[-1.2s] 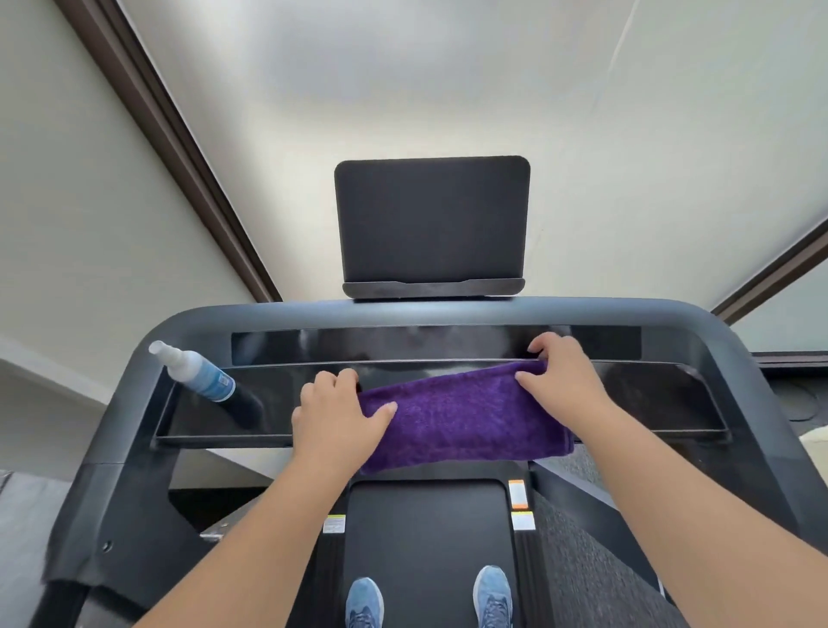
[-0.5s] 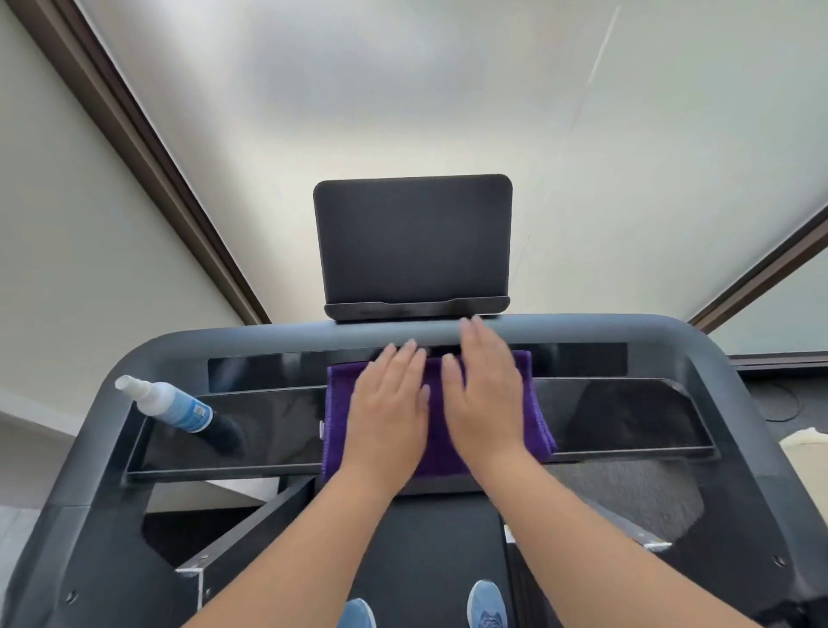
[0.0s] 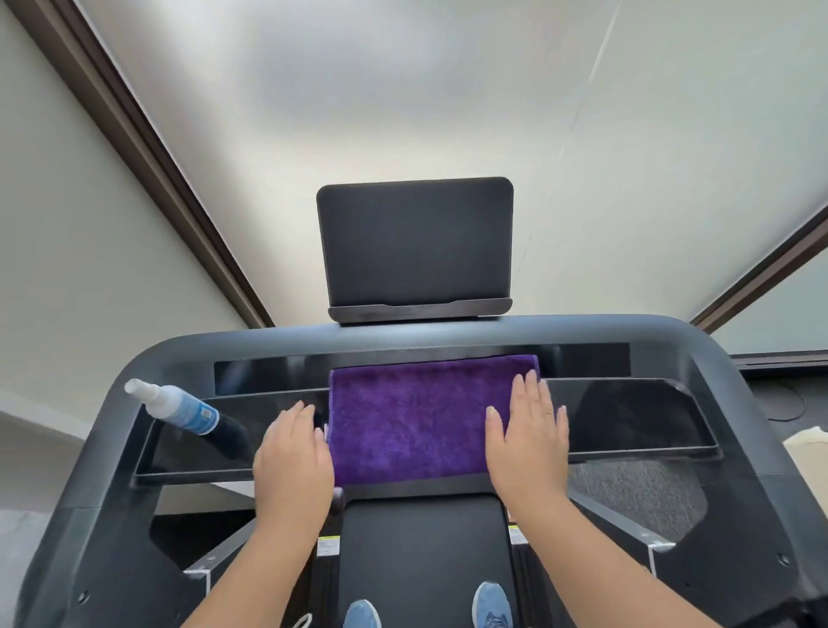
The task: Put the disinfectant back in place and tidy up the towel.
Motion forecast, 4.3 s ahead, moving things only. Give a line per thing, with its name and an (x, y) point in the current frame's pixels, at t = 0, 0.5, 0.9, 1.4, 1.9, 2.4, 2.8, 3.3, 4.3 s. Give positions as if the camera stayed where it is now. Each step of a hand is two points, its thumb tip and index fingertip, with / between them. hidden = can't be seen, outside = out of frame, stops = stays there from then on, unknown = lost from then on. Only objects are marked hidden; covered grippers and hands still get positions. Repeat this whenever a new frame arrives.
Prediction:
purple towel: (433, 420) (433, 417) (433, 418) (445, 418) (434, 399) (430, 400) (359, 407) (369, 403) (264, 421)
left hand: (316, 432)/(311, 412) (434, 483)/(413, 402) (372, 477)/(398, 439) (352, 369)/(362, 377) (393, 397)/(393, 360) (401, 411)/(398, 377) (307, 371)/(348, 381) (349, 377)/(341, 384) (292, 414)/(275, 360)
right hand: (494, 405)/(518, 373) (446, 489)/(451, 409) (529, 468)/(511, 431) (551, 367)/(547, 374) (502, 352)/(524, 373) (503, 361)/(517, 375) (369, 351)/(384, 349) (385, 374)/(398, 404) (267, 422)/(292, 375)

